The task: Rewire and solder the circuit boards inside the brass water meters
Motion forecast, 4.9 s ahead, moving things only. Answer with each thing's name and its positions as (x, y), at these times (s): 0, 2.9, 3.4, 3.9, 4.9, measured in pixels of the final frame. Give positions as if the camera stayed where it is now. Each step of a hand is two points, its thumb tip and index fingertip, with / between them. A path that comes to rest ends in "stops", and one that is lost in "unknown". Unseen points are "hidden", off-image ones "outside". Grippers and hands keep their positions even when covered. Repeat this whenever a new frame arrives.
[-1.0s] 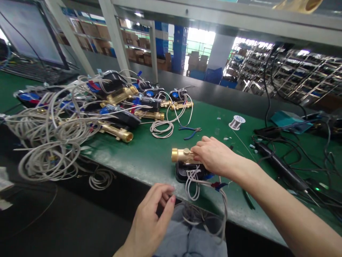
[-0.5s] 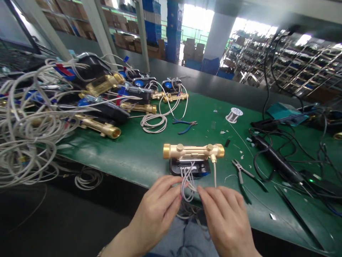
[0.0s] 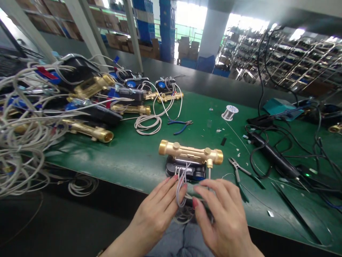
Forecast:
brass water meter with black housing and grey cables: (190, 158) hidden (193, 160) (200, 159) (200, 159)
white sealant tube: hidden outside (318, 108) (231, 178) (210, 172)
right hand: (196, 199)/(193, 193) outside (330, 117)/(311, 121) (244, 191)/(231, 180) (234, 181)/(212, 170)

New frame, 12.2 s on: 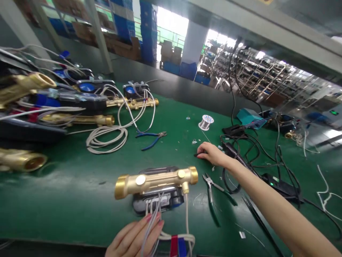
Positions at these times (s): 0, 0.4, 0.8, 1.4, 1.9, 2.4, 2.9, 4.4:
brass water meter with black housing and grey cables: (158, 188) (164, 188) (162, 187) (162, 187) (166, 186) (161, 188) (160, 189) (152, 196)
small black plastic cable clamp: (197, 155) (206, 153) (205, 187) (150, 210) hidden hidden hidden hidden
left hand: (149, 242)/(162, 227) (148, 246)/(163, 229) (145, 248)/(162, 230) (145, 256)/(161, 235) outside/(157, 256) outside/(156, 237) (138, 255)/(152, 223) unknown
right hand: (197, 155)/(198, 152) (207, 158)/(209, 156) (203, 193)/(202, 186) (149, 216)/(147, 214) (149, 226)/(153, 223) (150, 234)/(152, 209) (153, 239)/(152, 214) (143, 240)/(144, 203)

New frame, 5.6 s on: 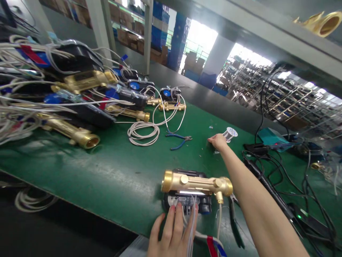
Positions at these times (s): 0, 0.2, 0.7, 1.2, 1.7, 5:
right hand: (208, 140)/(210, 140) (207, 140)/(209, 139) (210, 151)/(208, 151) (203, 156)/(203, 159) (196, 207)/(196, 209) unknown

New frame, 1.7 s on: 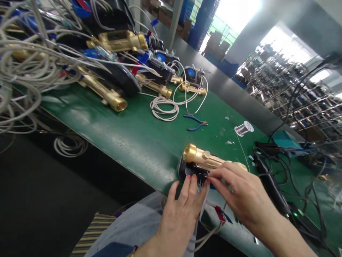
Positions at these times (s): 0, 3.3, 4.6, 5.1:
black electric screwdriver: (273, 187) hidden (288, 170) (287, 160)

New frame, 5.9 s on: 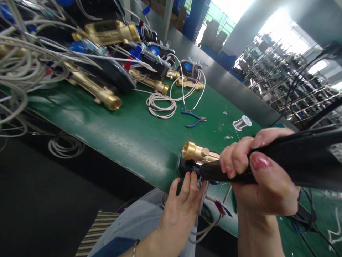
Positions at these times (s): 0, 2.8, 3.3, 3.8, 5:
brass water meter with black housing and grey cables: (206, 159) (216, 163) (216, 164) (215, 164) (211, 161)
black electric screwdriver: (278, 161) hidden hidden (306, 209) hidden
left hand: (197, 197)/(206, 180) (209, 180)/(214, 178) (200, 180)/(212, 176) (202, 203)/(214, 193) (199, 203)/(210, 191)

